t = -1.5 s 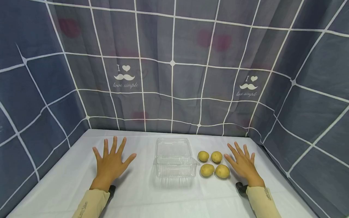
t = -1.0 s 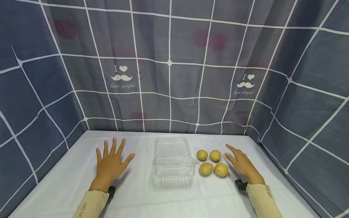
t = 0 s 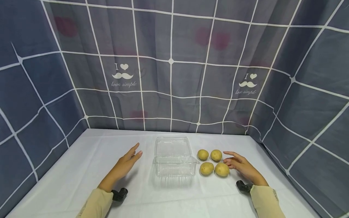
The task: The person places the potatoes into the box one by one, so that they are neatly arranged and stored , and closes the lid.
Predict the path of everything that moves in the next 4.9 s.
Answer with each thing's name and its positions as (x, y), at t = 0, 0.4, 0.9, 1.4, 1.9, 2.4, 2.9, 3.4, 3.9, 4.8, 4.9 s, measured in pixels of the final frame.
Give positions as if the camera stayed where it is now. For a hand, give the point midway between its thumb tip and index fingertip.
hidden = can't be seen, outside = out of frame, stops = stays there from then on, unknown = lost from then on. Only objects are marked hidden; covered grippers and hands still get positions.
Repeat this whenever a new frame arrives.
yellow potato: (222, 170) (222, 170) (222, 170) (222, 170) (222, 169) (223, 167) (223, 163) (221, 160) (218, 158) (211, 158) (211, 158)
left hand: (138, 149) (144, 153) (149, 155) (154, 158) (156, 160) (157, 162) stops
right hand: (225, 159) (223, 165) (223, 167) (221, 170) (222, 170) (223, 168) (223, 164) (222, 161) (219, 159) (211, 159) (211, 159)

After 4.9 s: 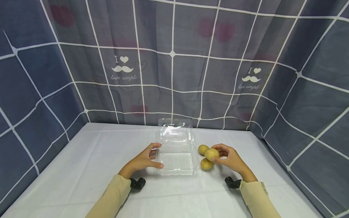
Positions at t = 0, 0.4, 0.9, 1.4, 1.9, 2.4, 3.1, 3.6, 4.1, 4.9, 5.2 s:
yellow potato: (212, 154) (209, 154) (205, 155) (201, 155) (196, 154) (191, 153) (181, 155) (177, 155) (174, 156) (170, 161) (168, 164)
right hand: (212, 155) (209, 155) (205, 156) (200, 156) (196, 156) (190, 154) (180, 156) (176, 156) (173, 157) (168, 162) (167, 164)

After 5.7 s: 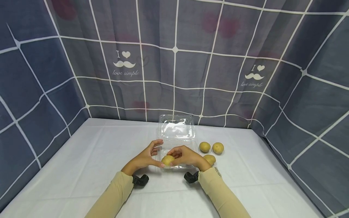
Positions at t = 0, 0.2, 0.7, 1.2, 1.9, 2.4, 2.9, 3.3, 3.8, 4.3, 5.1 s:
right hand: (167, 162) (167, 162) (169, 161) (172, 157) (182, 153) (188, 156) (194, 155) (199, 152) (206, 151) (208, 154) (207, 161)

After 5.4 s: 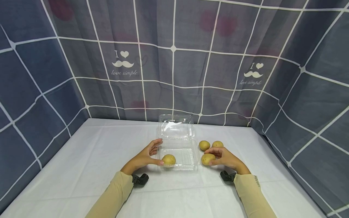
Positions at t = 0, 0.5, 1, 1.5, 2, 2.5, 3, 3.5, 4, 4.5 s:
yellow potato: (208, 159) (209, 159) (209, 156) (208, 152) (206, 151) (203, 150) (199, 149) (195, 149) (188, 147) (182, 146)
right hand: (206, 160) (206, 160) (207, 157) (207, 153) (205, 151) (201, 150) (198, 150) (192, 149) (185, 147) (180, 146)

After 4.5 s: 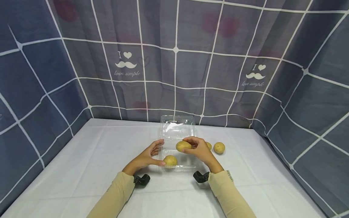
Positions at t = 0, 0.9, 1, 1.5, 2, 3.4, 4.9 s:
yellow potato: (184, 147) (175, 147) (175, 147) (172, 148) (171, 150) stops
right hand: (181, 146) (173, 147) (173, 147) (170, 148) (168, 150) (170, 151) (182, 147)

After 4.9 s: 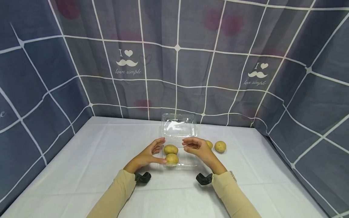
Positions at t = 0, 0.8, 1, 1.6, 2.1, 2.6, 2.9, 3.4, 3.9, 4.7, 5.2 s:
right hand: (183, 146) (190, 149) (191, 148) (199, 146) (204, 144) (209, 143) (213, 141) (220, 139) (223, 141) (221, 146) (221, 146)

